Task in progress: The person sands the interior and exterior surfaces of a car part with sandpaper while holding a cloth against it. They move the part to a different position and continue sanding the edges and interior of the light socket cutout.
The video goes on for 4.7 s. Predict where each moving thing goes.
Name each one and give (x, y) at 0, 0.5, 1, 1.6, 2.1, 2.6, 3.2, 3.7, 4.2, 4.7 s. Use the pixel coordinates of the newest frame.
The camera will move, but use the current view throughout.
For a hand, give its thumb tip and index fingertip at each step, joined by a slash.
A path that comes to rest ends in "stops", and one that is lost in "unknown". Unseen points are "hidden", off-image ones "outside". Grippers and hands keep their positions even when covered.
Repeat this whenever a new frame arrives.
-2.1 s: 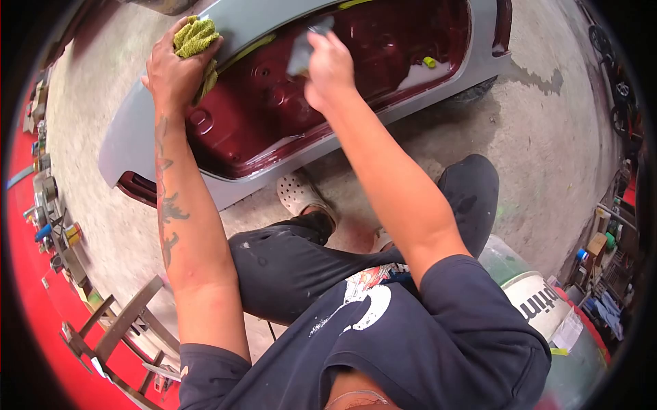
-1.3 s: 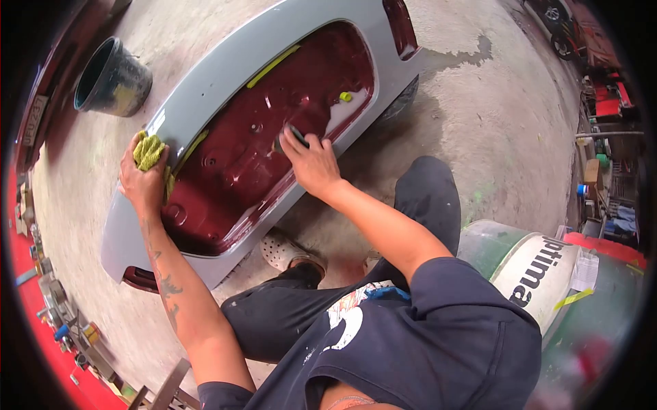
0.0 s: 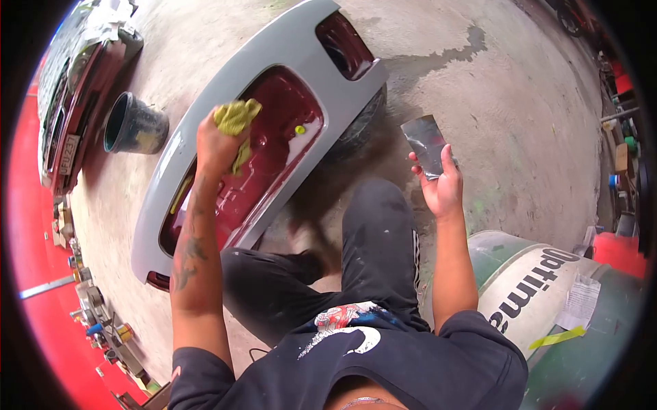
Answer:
yellow-green cloth: (236, 119) (359, 35) (265, 42) (259, 43) stops
dark gray sandpaper: (424, 146) (391, 95) (367, 64) (352, 71) (339, 78) (348, 18) (359, 45) (333, 21) (321, 36) (320, 35)
gray and maroon car trunk lid: (257, 143) (257, 143) (277, 144) (257, 153) (255, 148) (256, 146) (258, 146) stops
left hand: (249, 120)/(239, 113) (359, 39)/(351, 31) (269, 46)/(260, 33) (269, 46)/(254, 37) stops
right hand: (451, 144)/(429, 138) (356, 83)/(354, 72) (374, 81)/(362, 71) (321, 49)/(318, 46) (332, 80)/(332, 68) (347, 17)/(351, 14) (368, 43)/(368, 42) (337, 34)/(333, 19) (332, 43)/(324, 34) (331, 41)/(324, 32)

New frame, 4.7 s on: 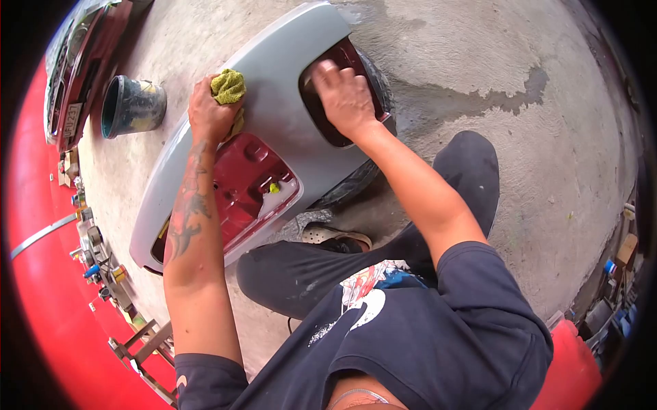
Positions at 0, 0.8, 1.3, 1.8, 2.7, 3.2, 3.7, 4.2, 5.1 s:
dark gray sandpaper: (313, 76) (336, 62) (367, 63) (371, 90) (373, 123) (324, 133) (329, 135) (302, 87) (308, 72)
right hand: (327, 88)/(320, 70) (339, 86)/(335, 58) (360, 86)/(355, 55) (374, 109)/(373, 81) (362, 147)/(361, 140) (326, 152)/(327, 125) (315, 159)/(325, 130) (292, 111)/(301, 81) (321, 50)/(325, 31)

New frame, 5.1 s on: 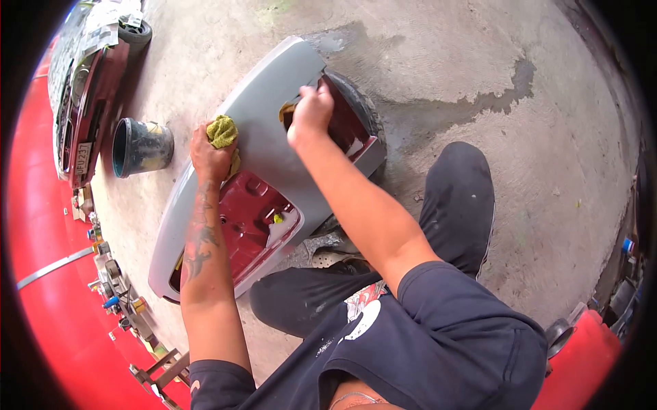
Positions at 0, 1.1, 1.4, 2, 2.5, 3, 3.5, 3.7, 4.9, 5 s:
dark gray sandpaper: (291, 111) (323, 125) (306, 101) (313, 104) (306, 107) (303, 124) (305, 119) (303, 119) (312, 101) (291, 122)
right hand: (299, 89)/(301, 69) (320, 127)/(316, 114) (316, 118)/(313, 94) (325, 121)/(323, 96) (319, 122)/(310, 97) (321, 136)/(301, 105) (316, 129)/(305, 100) (316, 129)/(306, 103) (319, 109)/(314, 99) (306, 128)/(295, 119)

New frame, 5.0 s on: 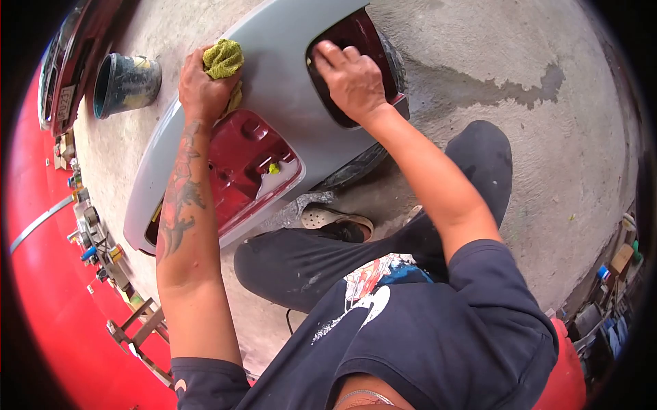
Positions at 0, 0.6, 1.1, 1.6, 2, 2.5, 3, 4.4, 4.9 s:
dark gray sandpaper: (313, 58) (319, 56) (374, 57) (358, 47) (334, 43) (340, 39) (327, 42) (320, 48) (315, 58)
right hand: (330, 68)/(318, 56) (343, 64)/(328, 47) (383, 68)/(379, 60) (351, 48)/(360, 34) (342, 57)/(333, 37) (346, 56)/(335, 38) (344, 54)/(332, 37) (334, 66)/(322, 50) (327, 77)/(312, 59)

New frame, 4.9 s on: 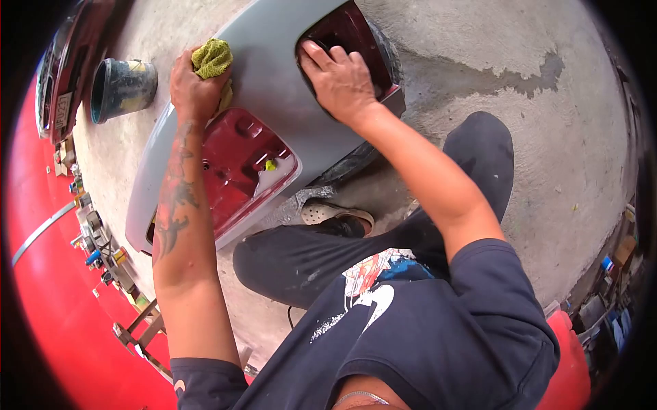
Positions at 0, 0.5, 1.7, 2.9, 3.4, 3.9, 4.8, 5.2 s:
dark gray sandpaper: (305, 52) (308, 45) (320, 35) (321, 37) (332, 114) (323, 111) (375, 98) (381, 47)
right hand: (318, 71)/(302, 53) (330, 58)/(316, 39) (331, 55)/(320, 32) (333, 57)/(321, 38) (340, 131)/(333, 108) (317, 133)/(317, 98) (388, 118)/(372, 104) (382, 74)/(374, 42)

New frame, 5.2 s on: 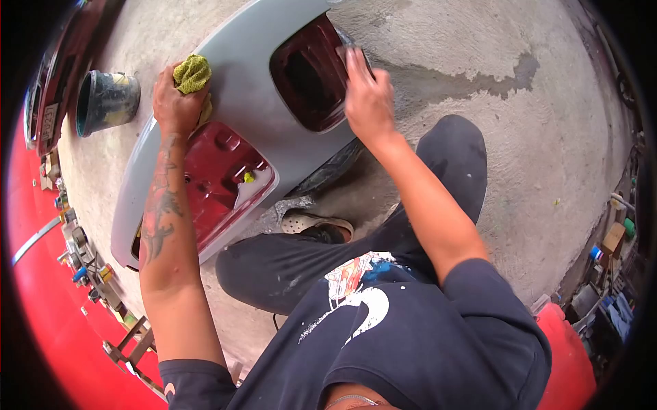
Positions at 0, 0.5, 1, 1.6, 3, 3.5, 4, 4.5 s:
dark gray sandpaper: (352, 58) (321, 28) (352, 69) (340, 44) (347, 101) (345, 97) (341, 105) (311, 127)
gray and maroon car trunk lid: (230, 128) (230, 128) (234, 130) (231, 129) (225, 130) (221, 131) (215, 133) (222, 128)
right hand: (353, 85)/(345, 54) (330, 57)/(330, 31) (339, 91)/(344, 64) (337, 63)/(342, 36) (358, 116)/(346, 102) (350, 103)/(339, 88) (342, 122)/(341, 112) (320, 131)/(317, 127)

